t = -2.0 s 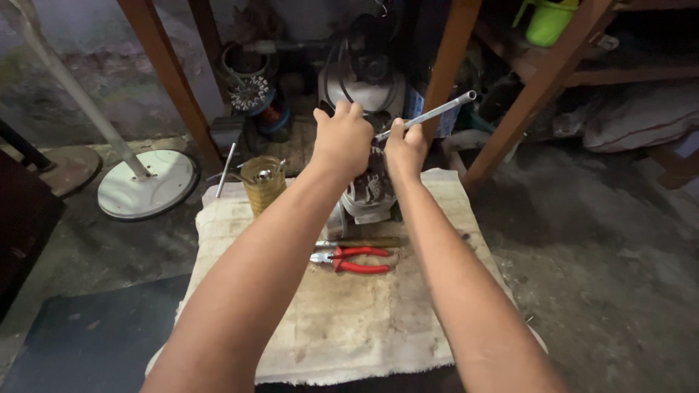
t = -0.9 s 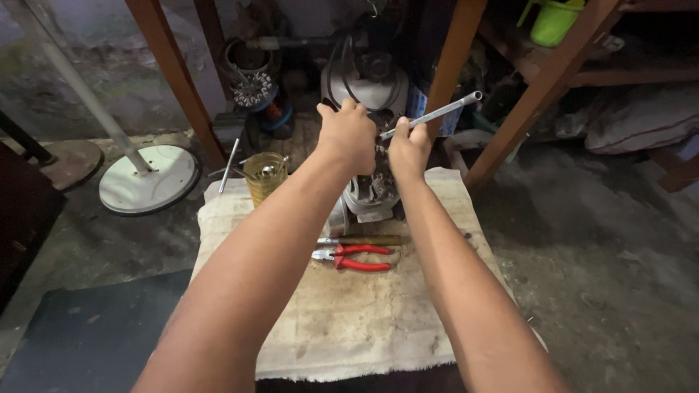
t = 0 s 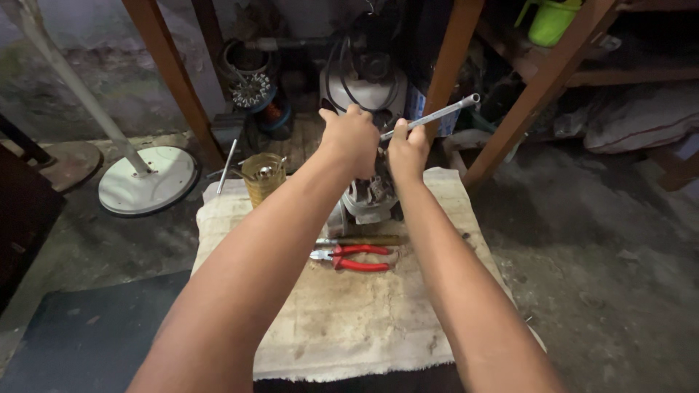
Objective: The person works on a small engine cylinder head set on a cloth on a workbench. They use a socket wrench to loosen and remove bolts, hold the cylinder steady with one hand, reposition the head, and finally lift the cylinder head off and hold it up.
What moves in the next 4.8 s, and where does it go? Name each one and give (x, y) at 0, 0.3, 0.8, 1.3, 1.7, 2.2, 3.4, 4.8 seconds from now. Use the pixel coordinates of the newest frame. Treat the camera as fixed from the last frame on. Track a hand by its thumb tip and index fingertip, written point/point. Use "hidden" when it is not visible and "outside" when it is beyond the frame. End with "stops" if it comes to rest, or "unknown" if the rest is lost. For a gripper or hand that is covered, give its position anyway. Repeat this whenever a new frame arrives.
L-shaped steel socket wrench: (429, 117) (437, 130) (459, 216) (447, 220) stops
left hand: (360, 164)/(362, 144) (356, 155)/(357, 147) (359, 159)/(350, 153) (361, 147)/(358, 137) (357, 153)/(356, 134) (377, 142)/(370, 136) (373, 221)/(343, 146) (367, 221)/(347, 152)
right hand: (400, 112)/(406, 120) (420, 113)/(411, 113) (452, 222)/(459, 221) (383, 157)/(383, 137) (388, 166)/(383, 146) (387, 167)/(380, 150) (462, 214)/(462, 202) (430, 211)/(430, 199)

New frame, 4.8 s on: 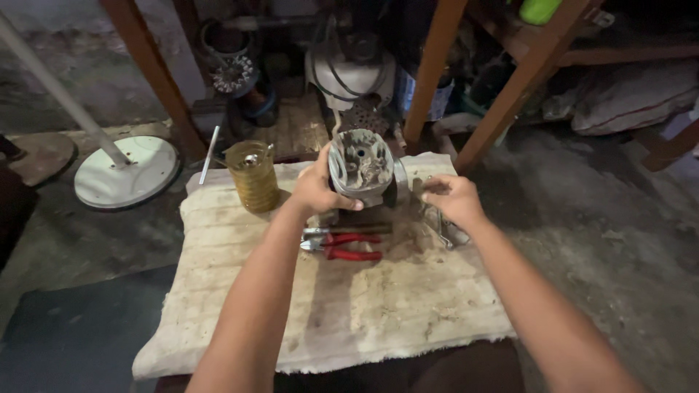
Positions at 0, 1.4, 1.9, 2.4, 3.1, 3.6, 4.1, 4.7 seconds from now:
flat metal bracket strip: (336, 122) (358, 78) (464, 157) (470, 184) hidden hidden hidden hidden
right hand: (421, 197)/(420, 185) (360, 62)/(353, 50) (466, 152)/(461, 137) (470, 178)/(474, 167) (427, 213)/(415, 200) (378, 168)/(364, 122) (345, 199)/(343, 124) (351, 193)/(345, 122)

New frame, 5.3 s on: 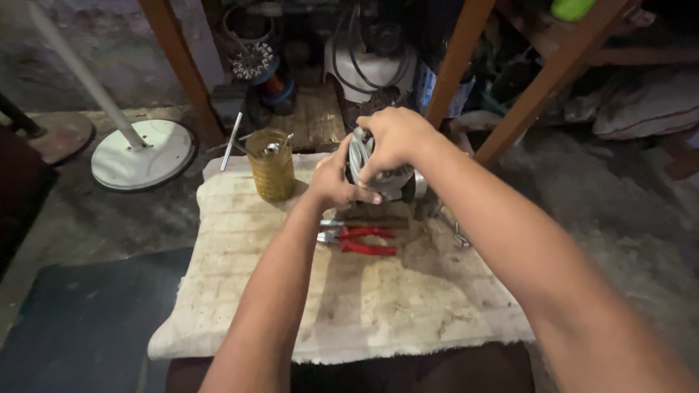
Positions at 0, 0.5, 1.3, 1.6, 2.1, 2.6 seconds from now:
finned aluminium cylinder head: (378, 156) (377, 153) (380, 151) (380, 148) (383, 141) (478, 118)
right hand: (371, 185)/(363, 121) (367, 180)/(364, 117) (372, 174)/(368, 113) (367, 172)/(364, 107) (369, 167)/(370, 108) (514, 99)/(463, 84)

